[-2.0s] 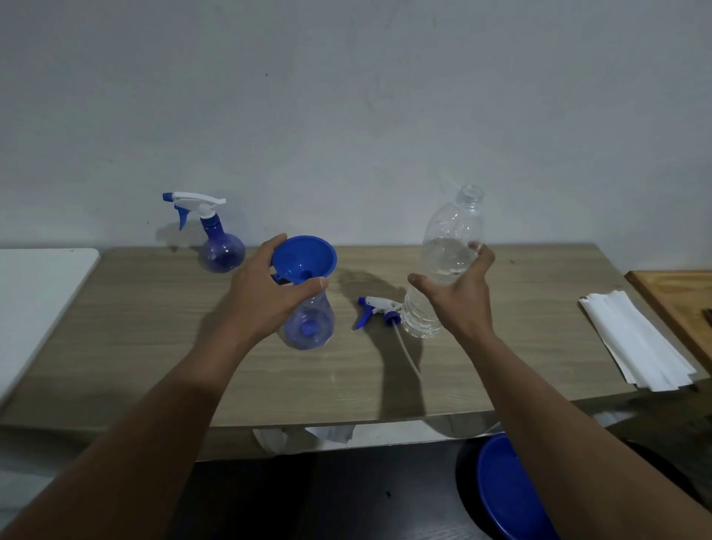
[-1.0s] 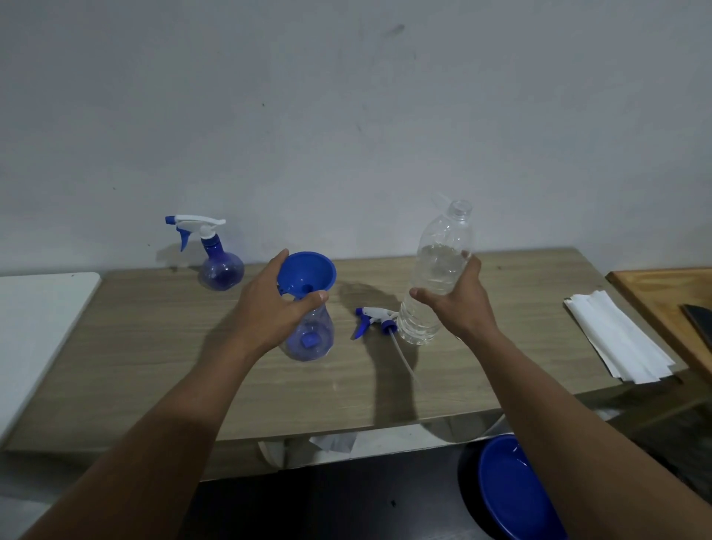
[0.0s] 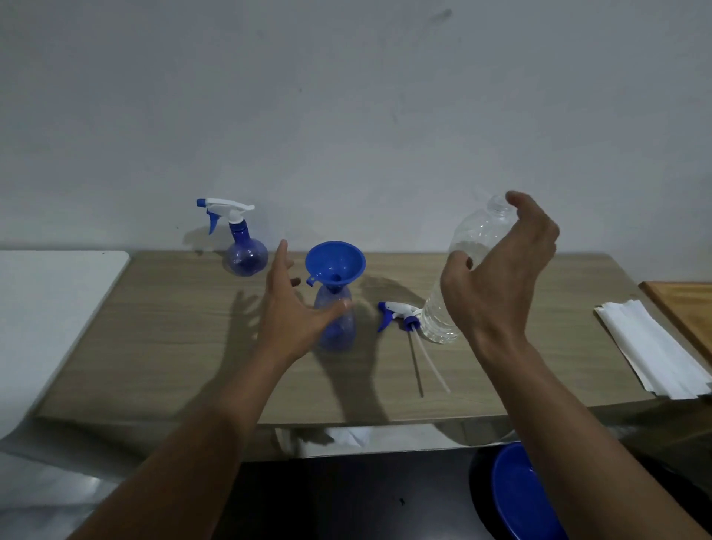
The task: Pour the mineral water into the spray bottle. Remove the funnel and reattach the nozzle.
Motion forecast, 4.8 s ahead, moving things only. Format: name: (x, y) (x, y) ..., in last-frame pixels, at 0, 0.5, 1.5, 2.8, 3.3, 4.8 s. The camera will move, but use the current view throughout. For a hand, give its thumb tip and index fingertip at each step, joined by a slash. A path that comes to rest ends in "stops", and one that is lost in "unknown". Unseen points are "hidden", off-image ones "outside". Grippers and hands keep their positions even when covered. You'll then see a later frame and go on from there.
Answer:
blue plastic funnel: (335, 265) (334, 265) (335, 237) (357, 284) stops
tall translucent blue spray bottle: (335, 321) (329, 315) (329, 307) (326, 313) (325, 320) (334, 322)
white and blue trigger nozzle: (399, 312) (399, 312) (399, 312) (399, 312) (384, 323) (368, 157)
left hand: (349, 301)/(286, 242) (340, 330)/(333, 303) (340, 322)/(331, 295) (342, 332)/(325, 298) (339, 336)/(323, 302) (347, 338)/(334, 305)
right hand: (467, 259)/(511, 198) (319, 301)/(368, 237) (336, 262)/(352, 240) (388, 299)/(388, 290) (399, 325)/(402, 317) (356, 197)/(364, 184)

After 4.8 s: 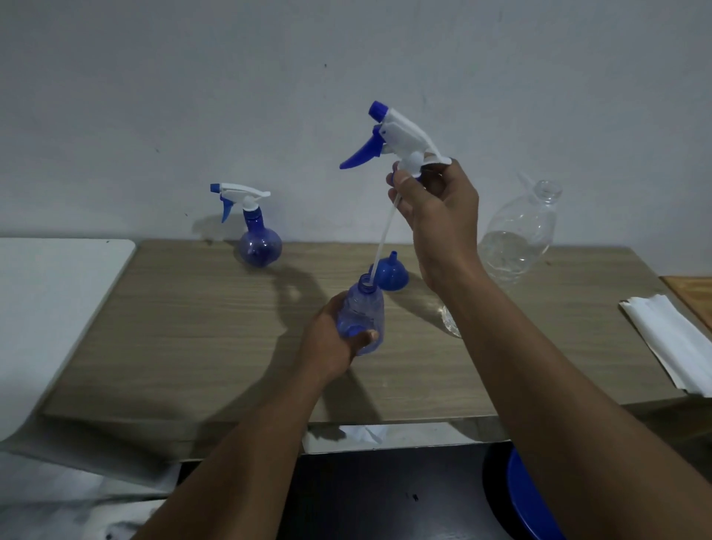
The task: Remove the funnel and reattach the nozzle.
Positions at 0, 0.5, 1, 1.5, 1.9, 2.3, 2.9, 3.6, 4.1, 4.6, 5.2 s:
white and blue trigger nozzle: (403, 138) (366, 246) (358, 256) (372, 256) (376, 258) (377, 256) (376, 256) (378, 256) (375, 259) (375, 259) (370, 268)
left hand: (373, 332)/(358, 297) (382, 328)/(360, 301) (371, 335)/(356, 298) (373, 333)/(352, 296) (376, 334)/(355, 297) (382, 328)/(356, 291) (374, 328)/(349, 290) (373, 327)/(351, 290) (369, 330)/(354, 289) (360, 326)/(354, 290) (368, 338)/(359, 299)
right hand: (398, 179)/(406, 165) (373, 272)/(377, 260) (363, 284)/(368, 273) (352, 285)/(370, 277) (358, 283)/(363, 274) (366, 275)/(360, 265) (364, 276)/(368, 261) (370, 281)/(385, 266) (367, 276)/(375, 274) (364, 271)/(372, 275) (376, 288)/(365, 260)

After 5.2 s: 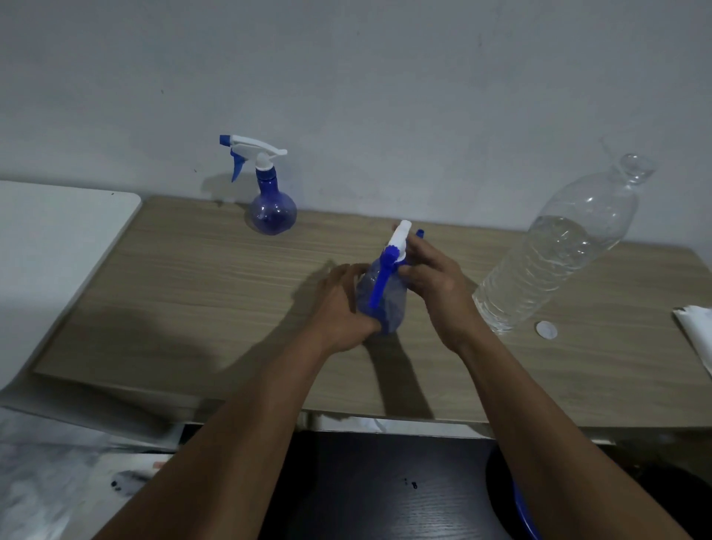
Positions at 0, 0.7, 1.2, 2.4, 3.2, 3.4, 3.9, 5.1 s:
tall translucent blue spray bottle: (382, 296) (379, 295) (380, 303) (348, 440) (332, 498) (335, 495) stops
white and blue trigger nozzle: (395, 247) (381, 230) (389, 238) (277, 319) (251, 354) (253, 350) (254, 348) (263, 353)
left hand: (384, 326)/(377, 281) (400, 314)/(375, 280) (398, 334)/(364, 281) (201, 348)/(162, 313) (167, 384)/(149, 350) (163, 383)/(146, 348) (175, 370)/(159, 335) (171, 351)/(164, 315)
right hand: (400, 271)/(390, 237) (387, 264)/(384, 251) (370, 261)/(386, 230) (247, 339)/(256, 322) (217, 352)/(240, 380) (213, 354)/(240, 375) (210, 354)/(241, 379) (214, 354)/(265, 378)

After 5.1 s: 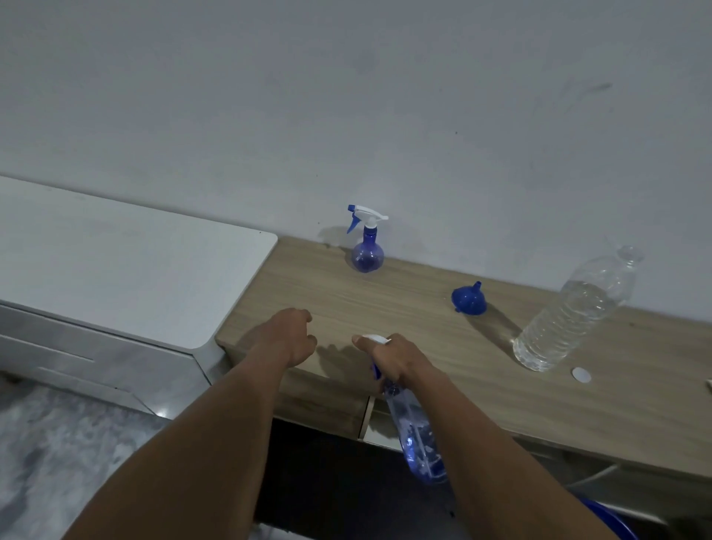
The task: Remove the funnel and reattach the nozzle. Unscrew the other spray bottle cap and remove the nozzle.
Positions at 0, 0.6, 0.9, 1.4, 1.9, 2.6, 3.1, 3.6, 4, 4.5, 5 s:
tall translucent blue spray bottle: (417, 438) (431, 362) (431, 338) (422, 286) (425, 263) (429, 261) stops
white and blue trigger nozzle: (376, 341) (423, 283) (429, 265) (438, 231) (436, 214) stops
round dark blue spray bottle: (367, 255) (367, 255) (367, 255) (367, 255) (367, 255) (367, 255) (367, 255) (367, 255) (367, 255) (363, 256) (390, 308)
white and blue trigger nozzle: (366, 216) (366, 216) (366, 216) (366, 216) (366, 216) (366, 216) (366, 216) (366, 216) (366, 216) (365, 219) (400, 268)
left hand: (313, 335)/(306, 313) (362, 330)/(360, 306) (416, 355)/(413, 311) (422, 296)/(415, 276) (423, 270)/(416, 252) (424, 269)/(419, 248) (422, 268)/(417, 247) (423, 270)/(417, 248) (360, 265)/(356, 257) (362, 265)/(364, 248) (400, 317)/(401, 292)
right hand: (352, 334)/(372, 359) (413, 300)/(424, 295) (423, 281)/(428, 281) (431, 242)/(439, 245) (434, 231)/(444, 227) (438, 231)/(449, 232) (440, 233)/(449, 232) (439, 233)/(450, 229) (394, 244)/(395, 240) (369, 241)/(371, 233) (402, 295)/(402, 282)

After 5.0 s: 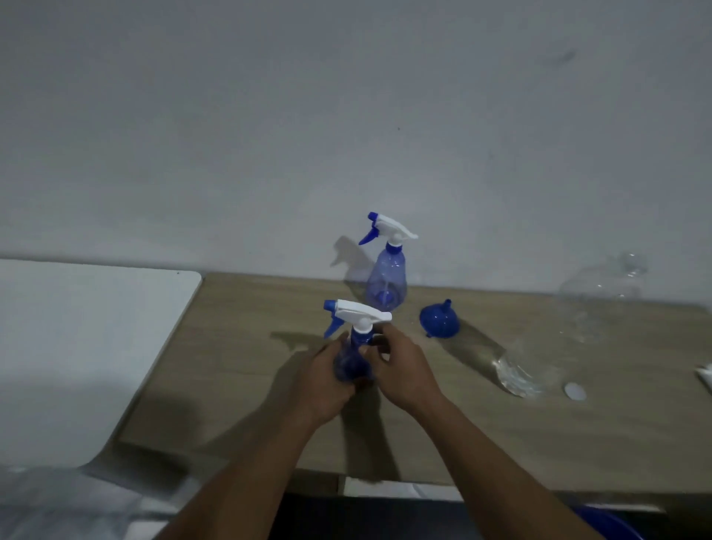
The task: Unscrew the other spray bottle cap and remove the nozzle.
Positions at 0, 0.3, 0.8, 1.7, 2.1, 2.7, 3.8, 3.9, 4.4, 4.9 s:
round dark blue spray bottle: (354, 360) (413, 417) (414, 412) (413, 416) (408, 413) (412, 412) stops
white and blue trigger nozzle: (357, 315) (436, 382) (429, 374) (428, 374) (427, 372) (428, 367) (435, 377) stops
left hand: (367, 379)/(364, 343) (421, 445)/(428, 404) (413, 445)/(428, 397) (416, 447)/(424, 396) (420, 441)/(422, 401) (412, 445)/(421, 400) (435, 432)/(423, 384) (427, 431)/(419, 382) (425, 434)/(417, 387) (417, 431)/(414, 381)
right hand: (366, 347)/(364, 328) (434, 412)/(431, 394) (427, 396)/(428, 392) (424, 397)/(420, 387) (419, 397)/(421, 399) (422, 389)/(417, 374) (431, 395)/(433, 361) (429, 402)/(439, 366) (426, 400)/(429, 373) (417, 399)/(436, 365)

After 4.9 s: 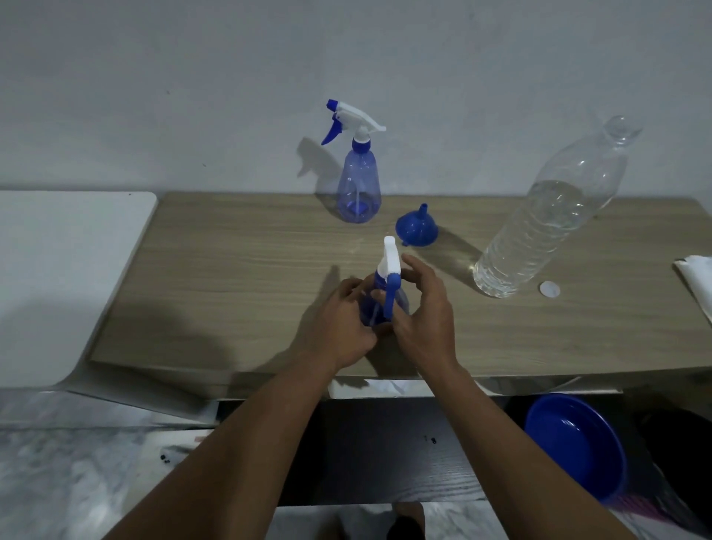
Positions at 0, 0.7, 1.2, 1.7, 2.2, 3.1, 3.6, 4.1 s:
white and blue trigger nozzle: (390, 266) (393, 266) (396, 261) (400, 258) (389, 247) (468, 163) (428, 288) (429, 284)
left hand: (381, 326)/(379, 281) (373, 319)/(376, 278) (378, 323)/(375, 282) (375, 316)/(372, 293) (378, 314)/(374, 295) (395, 319)/(372, 282) (392, 320)/(368, 274) (391, 317)/(369, 272)
right hand: (377, 294)/(397, 259) (366, 299)/(396, 279) (379, 289)/(409, 271) (382, 294)/(418, 294) (372, 274)/(396, 264) (452, 187)/(467, 184) (418, 302)/(437, 301) (420, 283)/(437, 290)

